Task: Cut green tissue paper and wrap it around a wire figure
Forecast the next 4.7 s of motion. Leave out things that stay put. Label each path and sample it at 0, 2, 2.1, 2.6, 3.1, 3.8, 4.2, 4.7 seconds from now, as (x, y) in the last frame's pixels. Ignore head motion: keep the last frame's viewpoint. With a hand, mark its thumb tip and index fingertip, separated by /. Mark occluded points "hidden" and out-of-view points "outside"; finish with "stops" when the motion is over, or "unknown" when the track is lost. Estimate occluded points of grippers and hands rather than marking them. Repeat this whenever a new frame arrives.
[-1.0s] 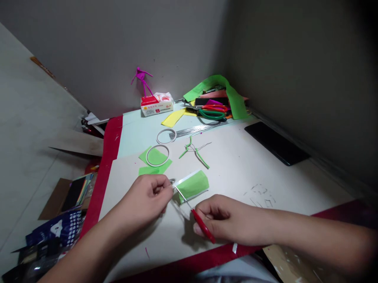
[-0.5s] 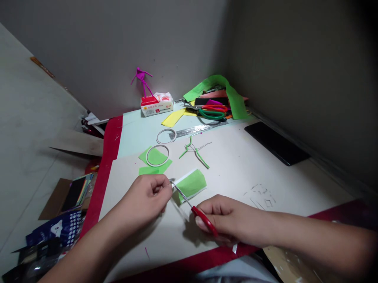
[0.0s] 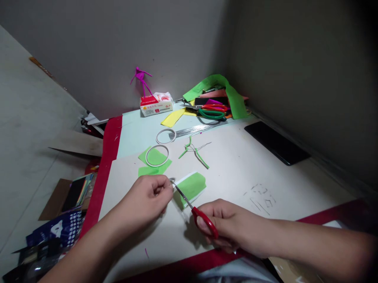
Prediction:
small red-handled scissors: (194, 210) (237, 157) (229, 158) (240, 159) stops
green tissue paper with taped edges: (192, 187) (202, 197) (202, 197) (202, 197) (197, 202) (191, 186) (193, 202) (197, 206)
thin white tape roll: (171, 182) (154, 173) stops
left hand: (172, 189)/(168, 201) (186, 208)/(194, 191) (185, 208)/(193, 191) (192, 214)/(194, 190) (195, 208)/(185, 180) (185, 189)/(187, 195) (187, 187)/(189, 201) (187, 191)/(174, 206)
right hand: (194, 219)/(212, 236) (251, 157)/(251, 163) (236, 164)/(238, 169) (218, 188)/(217, 191) (215, 191)/(207, 193) (186, 181)/(190, 175) (187, 193)/(193, 188) (193, 189)/(188, 192)

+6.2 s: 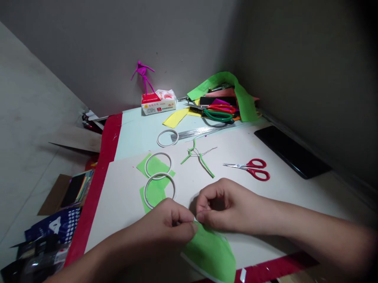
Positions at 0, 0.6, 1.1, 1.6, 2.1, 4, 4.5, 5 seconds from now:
green tissue paper with taped edges: (211, 252) (212, 252) (202, 230) (190, 202) (200, 208) (168, 248) (173, 233) (175, 218)
green-wrapped wire figure: (198, 154) (198, 154) (198, 154) (198, 154) (198, 154) (175, 184) (172, 180) (159, 175)
white tape backing strip: hidden hidden (202, 200) (247, 178) (276, 267) stops
left hand: (194, 228)/(178, 239) (192, 227)/(179, 236) (194, 212)/(190, 237) (159, 192)/(159, 188) (172, 201)/(179, 203) (160, 207)/(168, 213) (162, 199)/(166, 197) (162, 196)/(172, 196)
right hand: (202, 222)/(202, 224) (202, 219)/(204, 222) (213, 194)/(212, 199) (264, 161)/(269, 169) (245, 246)/(219, 230) (193, 192)/(186, 196) (200, 182)/(197, 181) (201, 213)/(195, 207)

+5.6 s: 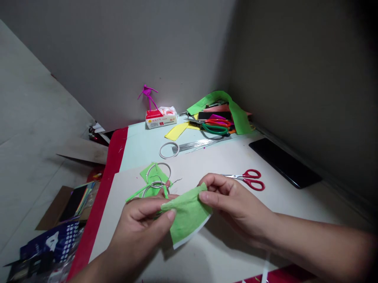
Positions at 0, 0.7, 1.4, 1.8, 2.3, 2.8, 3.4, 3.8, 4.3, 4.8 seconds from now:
green tissue paper with taped edges: (188, 214) (201, 169) (198, 183) (208, 168) (199, 190) (196, 188) (200, 199) (208, 189) (211, 172) (206, 171)
green-wrapped wire figure: (162, 186) (162, 200) (176, 191) (184, 173) (178, 209) (176, 204) (178, 203) (189, 192) (191, 184) (179, 182)
left hand: (176, 211)/(182, 208) (181, 225)/(184, 222) (188, 226)/(195, 225) (167, 196)/(173, 175) (185, 203)/(191, 219) (184, 202)/(187, 210) (188, 202)/(185, 212) (195, 197)/(194, 196) (196, 185)/(195, 189) (184, 184)/(180, 184)
right hand: (201, 197)/(204, 193) (213, 159)/(213, 160) (205, 174)/(206, 176) (219, 162)/(219, 166) (204, 186)/(205, 192) (201, 187)/(201, 190) (208, 198)/(204, 206) (211, 178)/(210, 183) (217, 163)/(216, 165) (213, 162)/(213, 164)

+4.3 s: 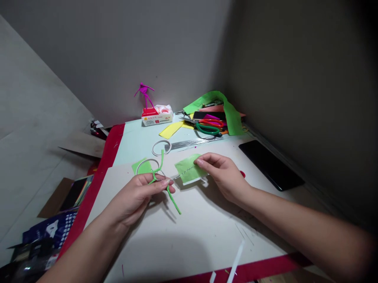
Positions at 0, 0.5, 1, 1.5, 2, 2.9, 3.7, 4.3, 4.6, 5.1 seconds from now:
green tissue paper with taped edges: (190, 170) (187, 169) (180, 185) (183, 188) (185, 189) (186, 190) (190, 193) (192, 193) (190, 193) (186, 200)
green-wrapped wire figure: (167, 180) (156, 178) (159, 184) (165, 185) (166, 185) (166, 186) (169, 189) (169, 189) (168, 192) (167, 194)
left hand: (172, 182)/(172, 185) (160, 179)/(158, 180) (164, 187)/(159, 191) (172, 188)/(168, 193) (171, 190)/(166, 194) (172, 189)/(172, 189) (174, 194)/(175, 194) (180, 202)/(180, 195) (180, 202)/(178, 206) (171, 193)/(176, 218)
right hand: (196, 162)/(196, 164) (193, 161)/(195, 163) (189, 175)/(194, 160) (191, 182)/(190, 173) (193, 179)/(191, 176) (194, 178)/(193, 176) (195, 174)/(196, 179) (196, 173)/(198, 177) (194, 175)/(195, 178) (191, 187)/(194, 180)

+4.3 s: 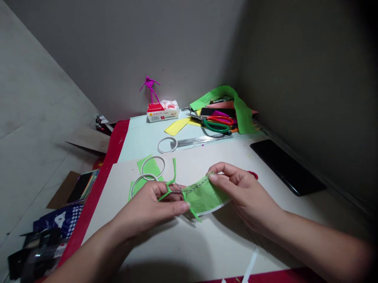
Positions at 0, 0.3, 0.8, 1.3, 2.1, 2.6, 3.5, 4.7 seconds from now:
green tissue paper with taped edges: (204, 196) (202, 196) (198, 203) (199, 201) (199, 194) (199, 193) (201, 195) (202, 202)
green-wrapped wire figure: (178, 190) (177, 193) (176, 196) stops
left hand: (191, 205)/(190, 197) (192, 205)/(188, 209) (182, 196)/(186, 223) (181, 203)/(191, 218) (184, 199)/(192, 208) (184, 201)/(189, 210) (184, 200)/(187, 215) (183, 199)/(183, 218)
right hand: (209, 174)/(210, 178) (207, 176)/(207, 179) (204, 190)/(206, 181) (203, 187)/(202, 179) (201, 186)/(199, 183) (204, 178)/(202, 180) (205, 181)/(200, 181) (206, 184)/(200, 184)

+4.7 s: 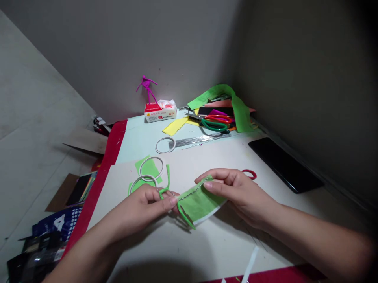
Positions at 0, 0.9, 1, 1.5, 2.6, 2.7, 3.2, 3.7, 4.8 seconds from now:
green tissue paper with taped edges: (200, 202) (199, 200) (200, 200) (198, 199) (197, 201) (197, 202) (204, 219) (205, 219) (191, 221)
left hand: (181, 199)/(182, 219) (183, 204)/(182, 214) (185, 203)/(182, 212) (185, 201)/(181, 211) (185, 205)/(183, 210) (186, 207)/(182, 215) (190, 211)/(184, 217) (189, 209)/(183, 212) (184, 212)/(184, 211)
right hand: (204, 184)/(197, 184) (202, 181)/(197, 181) (201, 181)/(198, 182) (201, 190)/(197, 184) (200, 192)/(194, 188) (199, 196)/(194, 192) (195, 206)/(191, 201) (196, 202)/(191, 201) (209, 214)/(183, 213)

